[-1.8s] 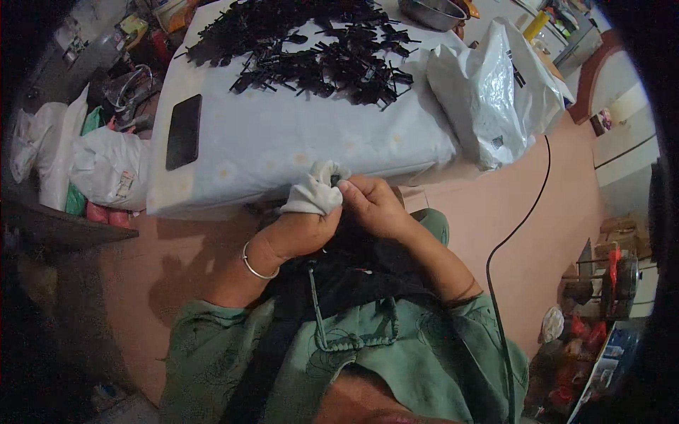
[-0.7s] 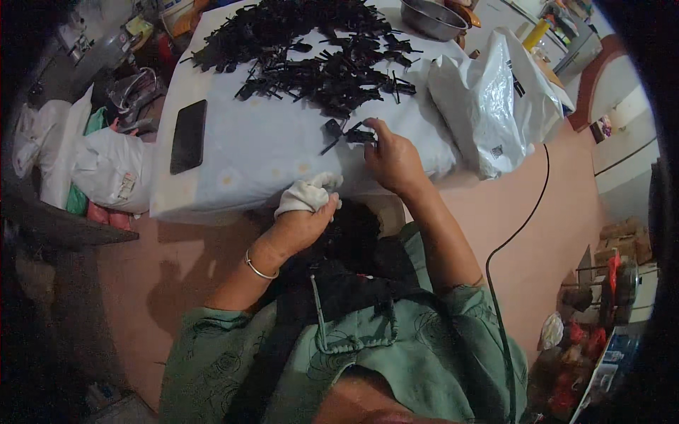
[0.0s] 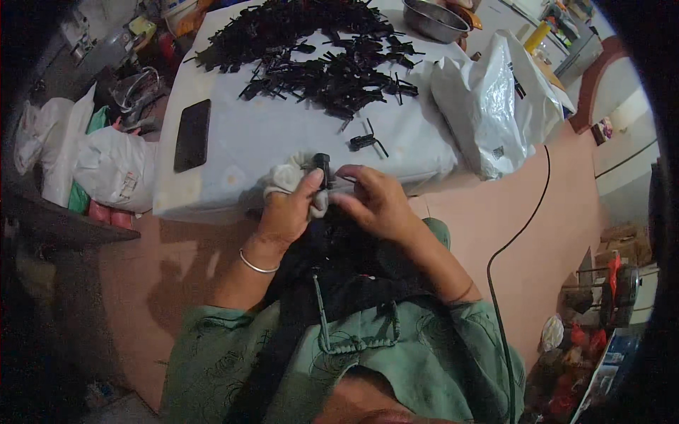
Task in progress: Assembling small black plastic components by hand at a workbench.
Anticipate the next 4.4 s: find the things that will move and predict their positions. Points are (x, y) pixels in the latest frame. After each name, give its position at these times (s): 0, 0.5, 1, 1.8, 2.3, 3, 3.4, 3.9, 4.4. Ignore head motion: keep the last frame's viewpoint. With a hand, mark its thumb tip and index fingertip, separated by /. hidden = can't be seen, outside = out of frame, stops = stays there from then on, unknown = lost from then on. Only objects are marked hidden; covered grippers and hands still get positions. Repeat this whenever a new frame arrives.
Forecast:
small black plastic component with prongs: (321, 167) (332, 179) (334, 180) (330, 186) (332, 191) stops
left hand: (318, 171)/(324, 163) (333, 191)/(333, 177) (336, 195)/(335, 179) (332, 196)/(332, 185) (332, 203)/(332, 183) (335, 205)/(336, 191) (338, 204)/(337, 187) (333, 205)/(333, 186) (331, 205)/(332, 202)
right hand: (339, 196)/(342, 187) (338, 188)/(347, 196) (339, 183)/(338, 200) (338, 191)/(328, 206) (333, 191)/(325, 206) (343, 195)/(335, 212) stops

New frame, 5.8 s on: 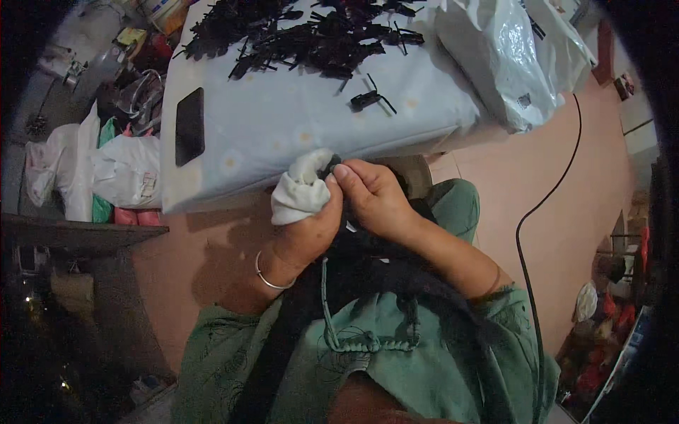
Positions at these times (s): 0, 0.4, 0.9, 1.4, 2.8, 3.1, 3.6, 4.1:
small black plastic component with prongs: (332, 165) (334, 169) (332, 178) (319, 173) (341, 179) (341, 190) (359, 189) (365, 202)
left hand: (331, 178)/(329, 162) (335, 179)/(332, 166) (318, 177)/(325, 166) (323, 183)/(326, 164) (336, 195)/(328, 156) (334, 206)/(331, 178) (343, 209)/(348, 190) (345, 206)/(357, 191)
right hand: (337, 170)/(333, 186) (343, 170)/(339, 190) (345, 195)/(339, 184) (361, 199)/(350, 187) (338, 191)/(333, 172) (346, 197)/(338, 179) (352, 202)/(365, 189) (375, 205)/(368, 188)

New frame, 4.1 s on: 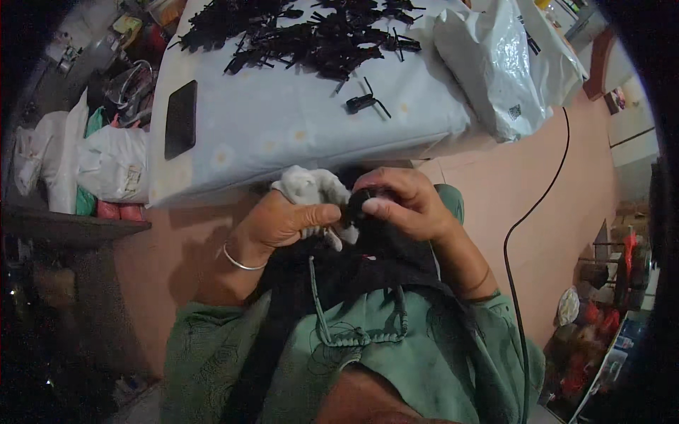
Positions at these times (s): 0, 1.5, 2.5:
small black plastic component with prongs: (358, 202) (340, 199) (337, 189)
left hand: (339, 205)/(351, 191) (333, 208)/(346, 181) (334, 198)/(343, 164)
right hand: (368, 205)/(361, 189) (339, 209)/(338, 218) (354, 199)/(351, 205)

